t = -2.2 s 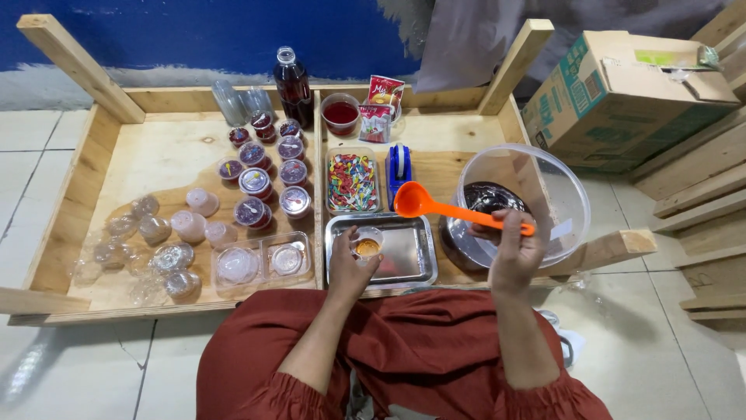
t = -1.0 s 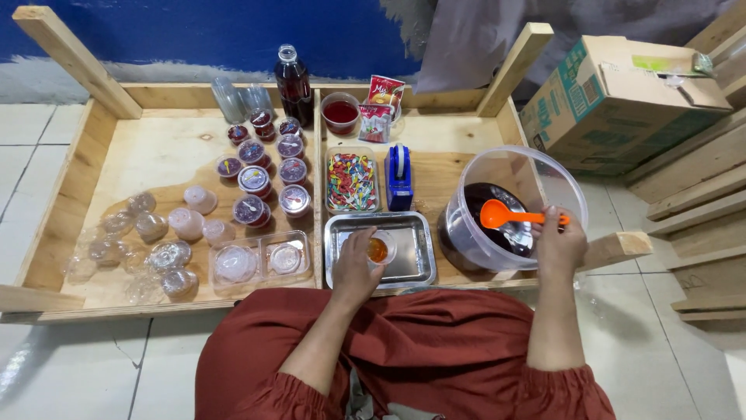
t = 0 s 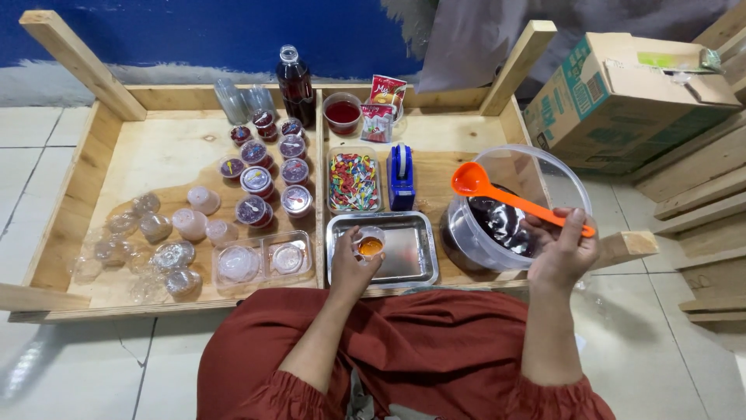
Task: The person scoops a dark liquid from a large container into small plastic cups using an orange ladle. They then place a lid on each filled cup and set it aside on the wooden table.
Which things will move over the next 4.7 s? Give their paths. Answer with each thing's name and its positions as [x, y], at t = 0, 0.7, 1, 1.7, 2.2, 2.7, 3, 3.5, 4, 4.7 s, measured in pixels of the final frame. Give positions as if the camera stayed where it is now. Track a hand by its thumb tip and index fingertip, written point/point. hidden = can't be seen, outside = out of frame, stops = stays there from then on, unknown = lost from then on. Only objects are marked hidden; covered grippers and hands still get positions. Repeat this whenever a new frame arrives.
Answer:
orange plastic ladle: [516, 202] [412, 227] [503, 191] [522, 222] [547, 204] [443, 222] [421, 226] [504, 196] [532, 216] [550, 210]
right hand: [583, 210]/[561, 213] [446, 236]/[434, 235] [571, 215]/[553, 211] [553, 210]/[544, 216] [614, 219]/[596, 222] [496, 221]/[478, 227] [454, 231]/[445, 235] [566, 220]/[546, 217] [561, 211]/[552, 213] [610, 220]/[591, 223]

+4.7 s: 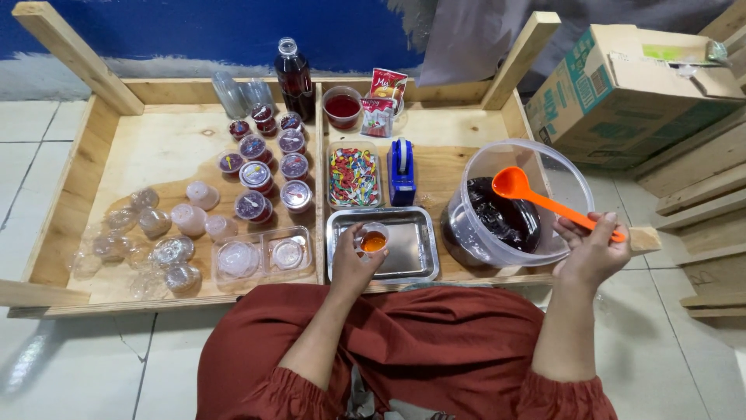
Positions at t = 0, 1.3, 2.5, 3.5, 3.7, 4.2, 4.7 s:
orange plastic ladle: [551, 205] [429, 217] [516, 228] [489, 208] [449, 220] [412, 231] [556, 194]
right hand: [613, 215]/[593, 218] [481, 218]/[466, 219] [535, 213]/[527, 218] [566, 218]/[545, 223] [515, 217]/[493, 224] [443, 243]/[434, 243] [614, 218]/[594, 218]

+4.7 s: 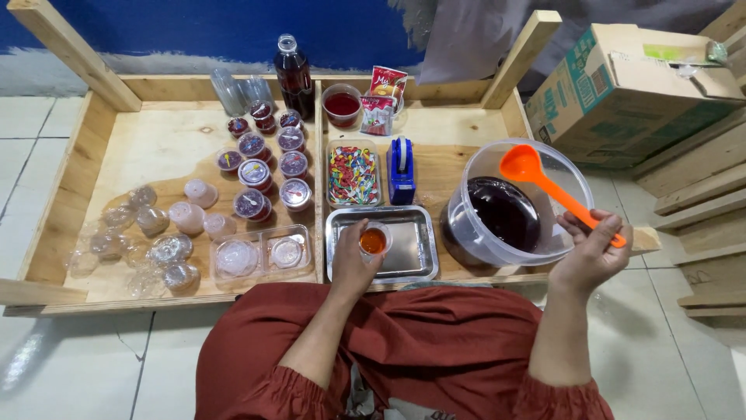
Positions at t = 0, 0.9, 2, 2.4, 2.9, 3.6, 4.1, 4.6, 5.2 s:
orange plastic ladle: [557, 194] [548, 212] [425, 224] [525, 195] [528, 224] [556, 201] [468, 213] [420, 231] [541, 194]
right hand: [616, 218]/[595, 217] [600, 213]/[584, 216] [458, 233]/[449, 235] [594, 216]/[576, 214] [550, 210]/[539, 222] [630, 222]/[601, 224] [539, 216]/[514, 221] [460, 234]/[445, 238] [608, 220]/[587, 220]

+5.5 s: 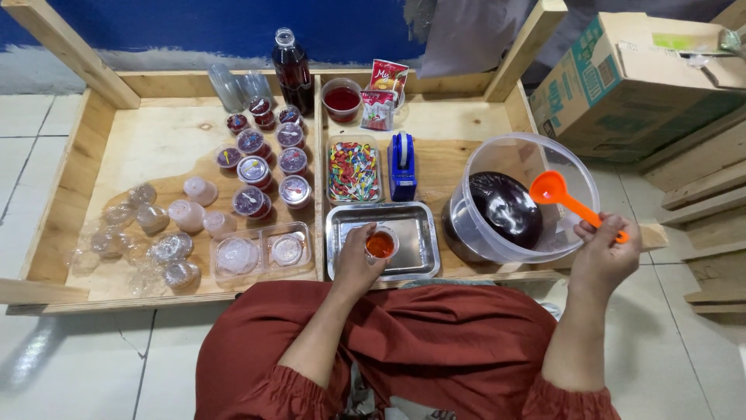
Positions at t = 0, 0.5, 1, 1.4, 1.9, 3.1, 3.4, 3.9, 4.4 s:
orange plastic ladle: [575, 207] [536, 225] [563, 201] [502, 209] [433, 230] [529, 223] [533, 223] [539, 203] [440, 223]
right hand: [618, 216]/[605, 217] [566, 210]/[555, 220] [638, 222]/[610, 222] [577, 217]/[552, 219] [478, 237]/[464, 241] [552, 208]/[546, 219] [571, 209]/[557, 217] [610, 220]/[586, 222] [482, 230]/[468, 234]

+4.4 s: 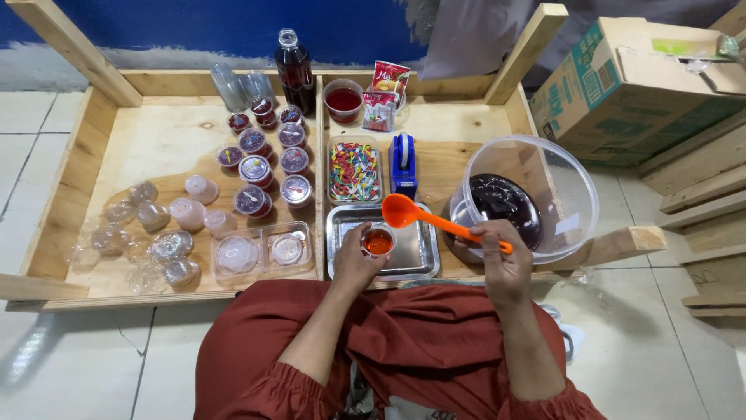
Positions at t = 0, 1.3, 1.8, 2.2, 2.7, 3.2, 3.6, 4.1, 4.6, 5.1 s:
orange plastic ladle: [441, 223] [520, 221] [550, 210] [473, 217] [413, 233] [417, 227] [407, 232] [416, 247] stops
small clear plastic cup: [378, 241] [380, 242] [378, 242] [372, 241] [368, 239] [366, 241] [362, 244] [362, 248] [368, 251] [370, 251]
left hand: [390, 257]/[370, 223] [388, 260]/[372, 222] [388, 262]/[370, 225] [383, 258]/[364, 225] [379, 257]/[360, 223] [375, 256]/[356, 224] [372, 259]/[352, 228] [367, 263]/[353, 235] [370, 267]/[357, 237] [374, 266]/[358, 238]
right hand: [482, 230]/[468, 234] [546, 208]/[537, 216] [620, 228]/[598, 228] [540, 225]/[515, 228] [445, 245]/[434, 248] [429, 231]/[432, 225] [435, 244]/[434, 239] [389, 244]/[380, 240] [378, 251]/[372, 244] [378, 250]/[374, 244]

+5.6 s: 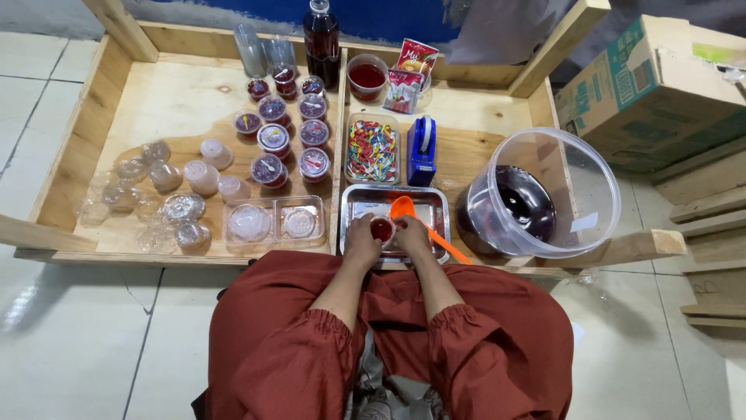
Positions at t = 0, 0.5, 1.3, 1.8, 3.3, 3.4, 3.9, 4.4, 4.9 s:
clear round plastic lid: [300, 222] [300, 222] [300, 222] [300, 222] [298, 219] [299, 217] [299, 213] [321, 205] [370, 207]
left hand: [377, 241]/[371, 215] [376, 233]/[367, 216] [273, 190]/[272, 190] [271, 192]/[280, 205] [274, 198]/[281, 211] [273, 197]/[279, 210] [280, 193]/[285, 205] [301, 191]/[309, 196] [343, 200]/[342, 198]
right hand: [393, 233]/[394, 221] [411, 224]/[405, 214] [306, 195]/[297, 186] [307, 207]/[299, 204] [302, 210]/[302, 202] [302, 210]/[303, 203] [301, 207]/[303, 201] [335, 200]/[336, 191] [383, 206]/[385, 196]

